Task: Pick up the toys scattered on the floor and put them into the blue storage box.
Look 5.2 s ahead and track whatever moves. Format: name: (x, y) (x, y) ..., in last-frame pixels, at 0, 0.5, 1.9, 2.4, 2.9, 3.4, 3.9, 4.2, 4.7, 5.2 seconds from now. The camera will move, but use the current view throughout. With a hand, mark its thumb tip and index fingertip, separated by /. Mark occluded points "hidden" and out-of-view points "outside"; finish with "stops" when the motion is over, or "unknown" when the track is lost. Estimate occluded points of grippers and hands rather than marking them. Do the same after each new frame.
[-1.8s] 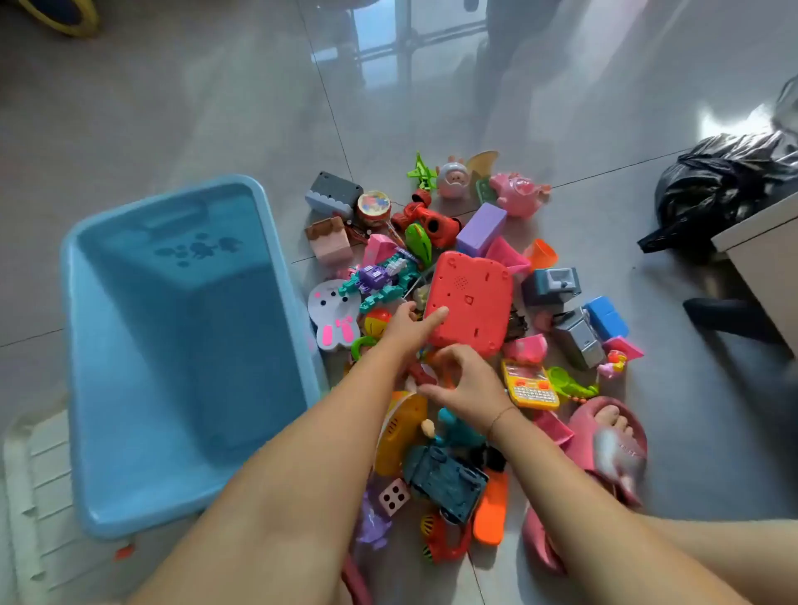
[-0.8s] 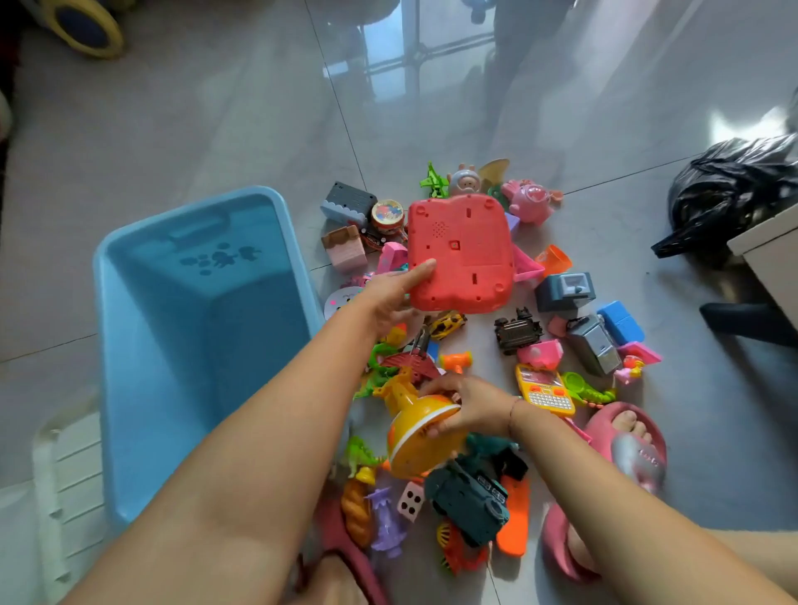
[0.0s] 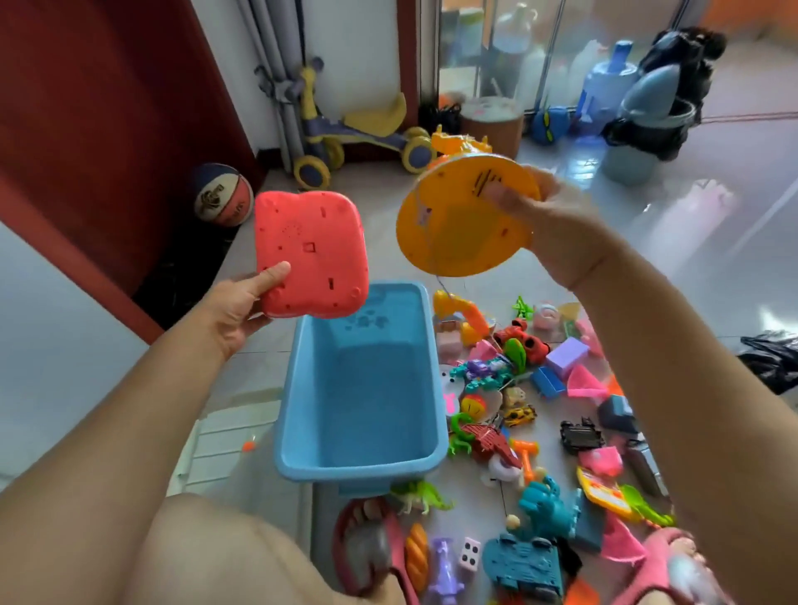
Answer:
red-backed toy piano: (312, 253) (343, 351) (366, 437) stops
yellow giraffe toy phone base: (466, 210) (399, 306) (369, 358) (391, 376) (384, 361) stops
orange and yellow toy handset: (461, 316) (384, 372) (348, 351) (348, 371) stops
teal toy truck: (524, 565) (524, 565) (524, 565) (524, 565) (524, 565) (524, 565) (522, 562) (527, 555) (404, 392) (353, 437)
teal horned dinosaur toy: (546, 509) (546, 509) (546, 509) (546, 509) (546, 509) (546, 509) (541, 494) (536, 485) (499, 367) (407, 433)
left hand: (290, 266)/(289, 271) (339, 357)/(302, 332) (346, 328)/(349, 339) (400, 345)/(373, 352) (389, 366)/(361, 343) (466, 365)/(469, 346) (521, 570)/(503, 507) (525, 560)/(512, 511) (419, 408)/(380, 378) (341, 414)/(300, 424)
right hand: (479, 188)/(477, 182) (391, 301)/(406, 286) (374, 359)/(373, 360) (488, 381)/(484, 371) (515, 445)/(520, 431) (583, 492)/(600, 496) (528, 512)/(549, 471) (519, 497)/(536, 472) (479, 382)/(501, 354) (416, 443)/(417, 401)

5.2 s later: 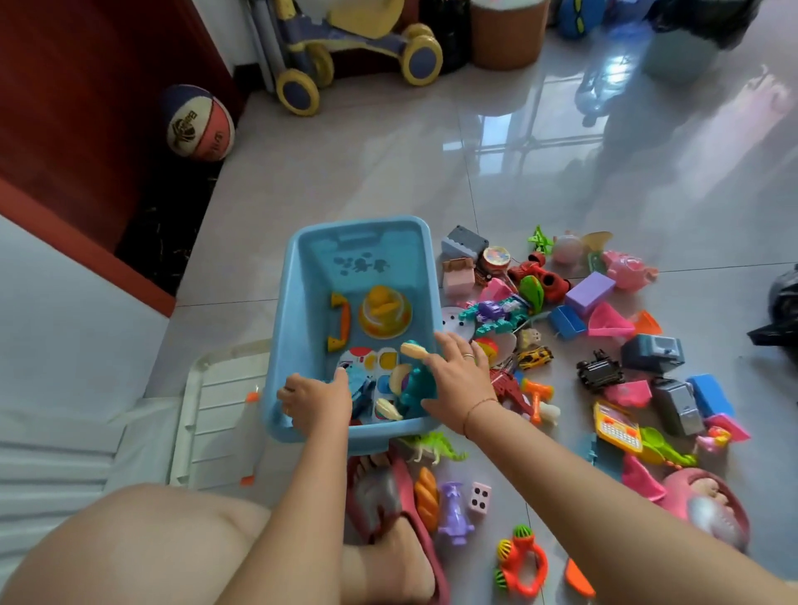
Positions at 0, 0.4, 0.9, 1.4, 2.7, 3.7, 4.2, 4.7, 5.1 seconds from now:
teal toy truck: (357, 388) (336, 383) stops
purple toy figure: (455, 514) (455, 514) (451, 505) (469, 481) (355, 316) stops
orange ring rattle with striped beads: (521, 564) (521, 564) (514, 561) (512, 515) (406, 328) stops
pink block with dots: (480, 498) (480, 498) (480, 498) (480, 498) (480, 498) (525, 441) (449, 319) (369, 413) (369, 413)
toy bread loaf: (426, 498) (426, 498) (426, 498) (426, 498) (426, 498) (391, 402) (371, 348) (356, 407) (356, 407)
flat orange toy phone: (579, 579) (579, 579) (579, 579) (579, 579) (579, 579) (579, 579) (579, 579) (579, 579) (575, 544)
left hand: (340, 368)/(296, 380) (457, 398)/(447, 374) (480, 519)/(447, 479) (498, 491)/(459, 429) (433, 380)/(407, 350) (462, 487)/(459, 472) (358, 338)/(359, 340) (498, 403)/(493, 399) (497, 435)/(493, 399)
right hand: (422, 397)/(423, 352) (533, 456)/(545, 434) (502, 541)/(544, 524) (528, 492)/(538, 498) (494, 378)/(507, 365) (511, 439)/(529, 422) (428, 327)/(449, 302) (574, 478)/(604, 465) (559, 539)/(596, 521)

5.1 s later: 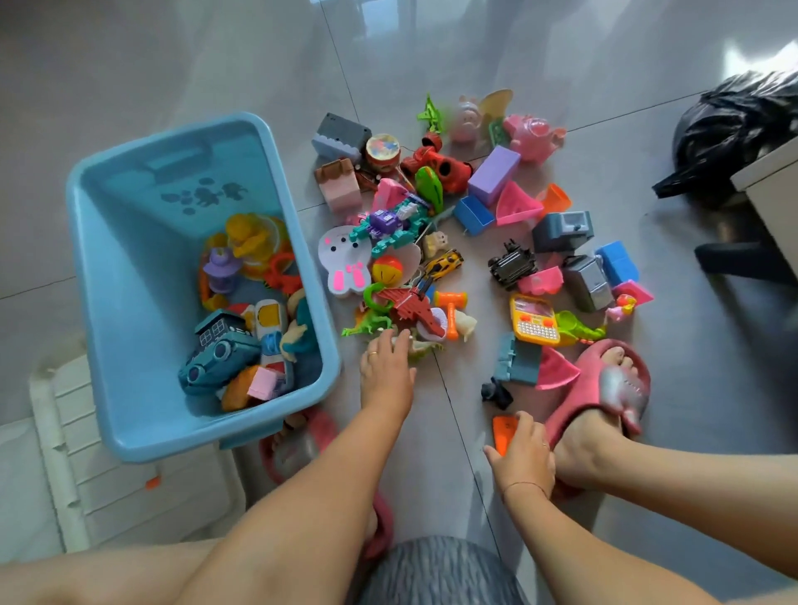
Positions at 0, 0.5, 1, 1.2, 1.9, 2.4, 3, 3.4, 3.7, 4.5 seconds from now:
light green toy stegosaurus: (421, 347) (417, 367) (410, 437) (412, 398) (249, 283) stops
flat orange toy phone: (505, 433) (474, 453) (444, 311) (387, 261) (279, 285) stops
small black animal figure: (496, 393) (496, 393) (496, 393) (496, 393) (496, 393) (496, 393) (480, 383) (436, 349) (385, 327) (208, 404)
teal toy fridge: (517, 359) (517, 359) (517, 359) (517, 359) (517, 359) (517, 359) (511, 349) (485, 348) (451, 305) (255, 362)
pink wedge-shaped toy: (556, 369) (556, 369) (556, 369) (556, 369) (556, 369) (556, 369) (559, 355) (474, 338) (408, 324) (217, 285)
left hand: (412, 364)/(403, 326) (410, 371)/(398, 350) (397, 449)/(384, 449) (396, 422)/(385, 432) (311, 357)/(306, 345) (466, 386)/(446, 353) (483, 392)/(473, 367) (452, 362)/(431, 329) (410, 349)/(369, 308) (414, 345)/(391, 313)
right hand: (486, 443)/(519, 416) (464, 427)/(475, 420) (457, 306)/(465, 309) (400, 257)/(406, 259) (407, 314)/(419, 297) (501, 356)/(543, 353) (493, 349)/(524, 347) (479, 356)/(498, 337) (449, 327)/(473, 290) (460, 338)/(484, 317)

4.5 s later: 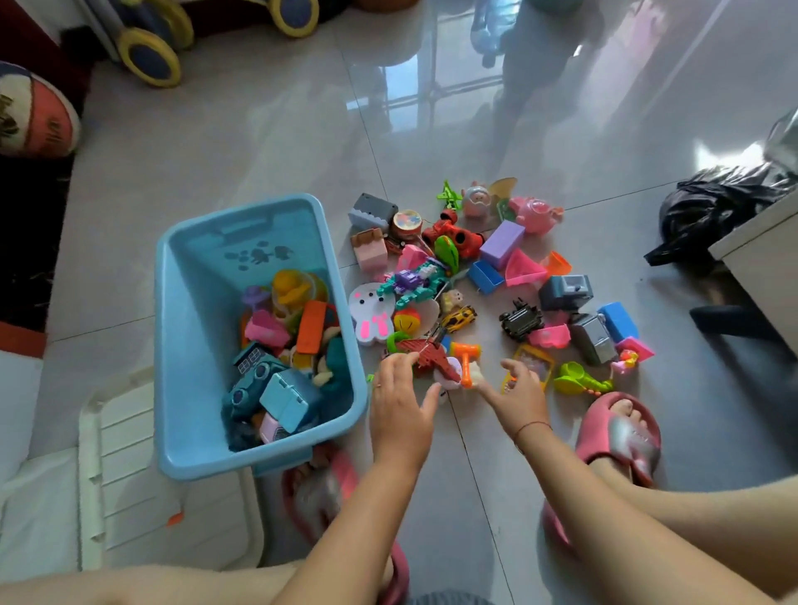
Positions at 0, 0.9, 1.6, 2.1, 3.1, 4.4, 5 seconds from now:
red winged toy dragon: (428, 355) (434, 360) (349, 318) (293, 348) stops
orange toy hammer: (465, 359) (459, 348) (407, 282) (327, 311) stops
round white-lilac plastic toy: (448, 373) (448, 373) (448, 373) (448, 373) (449, 384) (239, 337) (239, 337)
small cream animal figure: (475, 373) (475, 373) hidden hidden (473, 364) (315, 369) hidden
green and orange toy raptor: (395, 373) (395, 373) (395, 373) (395, 373) (395, 373) (395, 373) (412, 386)
left hand: (436, 382)/(416, 353) (447, 358)/(430, 335) (371, 315)/(328, 283) (351, 347)/(340, 330) (459, 387)/(439, 352) (380, 338)/(351, 313) (414, 395)/(398, 370)
right hand: (476, 381)/(498, 364) (452, 356)/(459, 332) (394, 304)/(388, 287) (442, 361)/(441, 340) (472, 375)/(473, 352) (446, 405)/(454, 380) (440, 415)/(444, 408)

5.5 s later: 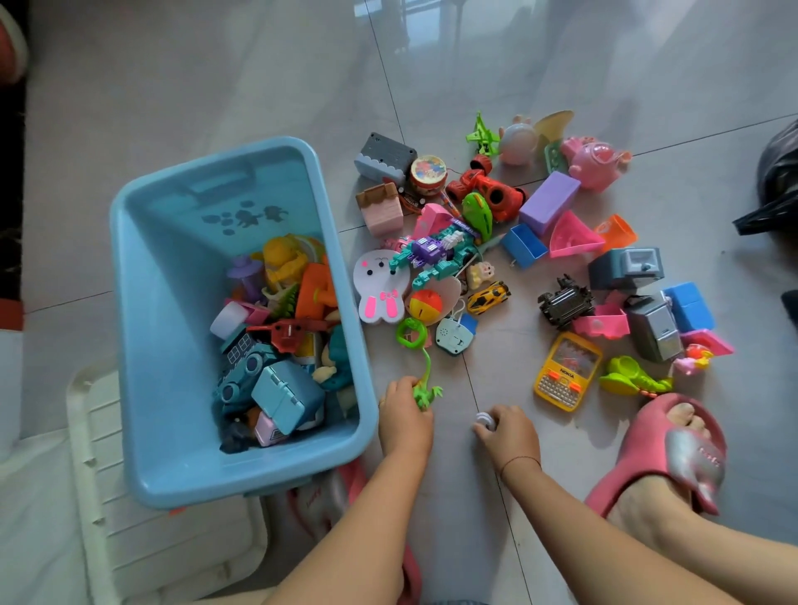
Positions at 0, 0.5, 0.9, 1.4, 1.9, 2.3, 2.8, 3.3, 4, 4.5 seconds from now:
green and orange toy raptor: (425, 389) (389, 352) (245, 372) (255, 422) stops
small white round cap: (484, 422) (434, 352) hidden hidden hidden hidden hidden hidden hidden hidden
ball rattle with green handle: (420, 317) (420, 317) (420, 317) (420, 317) (421, 317) (438, 332) (329, 354) (109, 373) (91, 372) (136, 371)
pale blue keychain game toy: (455, 334) (455, 334) (455, 334) (455, 334) (453, 336) (481, 360) (446, 335) (297, 291) outside (252, 313)
left hand: (424, 402)/(419, 381) (396, 385)/(375, 342) (230, 399)/(198, 374) (449, 352)/(423, 319) (438, 327)/(400, 322) (456, 350)/(413, 328) (366, 392)/(281, 364) (136, 408)/(47, 420) (101, 398)/(29, 421) (146, 410)/(67, 432)
right hand: (478, 421)/(483, 424) (428, 342)/(426, 326) (370, 404)/(364, 369) (470, 364)/(490, 323) (446, 349)/(460, 319) (474, 379)/(492, 350) (426, 381)/(462, 332) (222, 423)/(268, 305) unknown

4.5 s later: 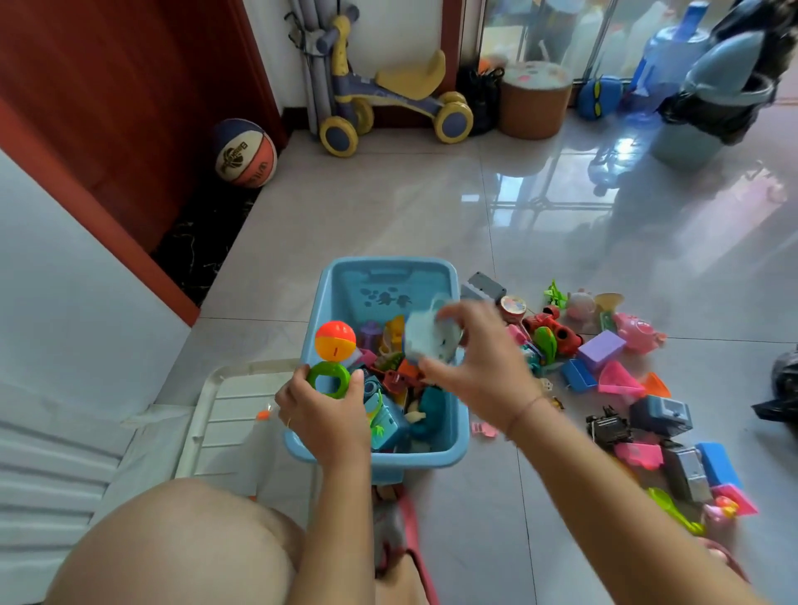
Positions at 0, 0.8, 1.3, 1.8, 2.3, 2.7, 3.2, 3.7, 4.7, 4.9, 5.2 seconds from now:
ball rattle with green handle: (333, 357) (353, 406) stops
pale blue keychain game toy: (431, 337) (422, 443) (422, 443) (422, 443) (422, 443) (422, 443) (422, 443) hidden hidden hidden hidden
small pink toy piece: (485, 429) (488, 429) (489, 429) (536, 433) (407, 379) (375, 370) (378, 394) hidden hidden hidden hidden
white tag with orange bear: hidden (582, 478) (575, 489) (578, 460) (567, 388) (541, 321) (419, 371) (415, 354) stops
red toy vehicle with black underside: (608, 428) (608, 428) (608, 428) (608, 428) (503, 393) (512, 370) (415, 405) (413, 375) (413, 375) (413, 375) hidden
yellow and black toy car: (544, 407) (544, 407) (544, 407) (544, 407) (544, 407) (544, 407) (544, 407) (544, 407) (556, 417) (562, 400) (434, 371)
yellow handheld toy with keypad: (606, 486) (606, 486) (606, 486) (606, 486) (606, 486) (606, 486) (606, 486) (606, 486) (594, 472) (589, 447) (517, 380)
left hand: (359, 370)/(309, 370) (542, 424)/(520, 383) (495, 434)/(482, 414) (545, 440)/(533, 424) (420, 372)/(413, 370) (382, 360)/(378, 360) (376, 385)/(373, 386) (439, 387)/(436, 369) (557, 421)/(549, 409) (569, 408)/(562, 387) (450, 376)/(428, 360)
right hand: (419, 357)/(436, 319) (569, 493)/(600, 468) (560, 494)/(599, 475) (586, 455)/(597, 443) (604, 368)/(606, 356) (576, 297)/(575, 279) (434, 344)/(428, 336) (555, 444)/(563, 435) (567, 463)/(630, 455) (566, 434)/(629, 429) (493, 376)/(558, 353)

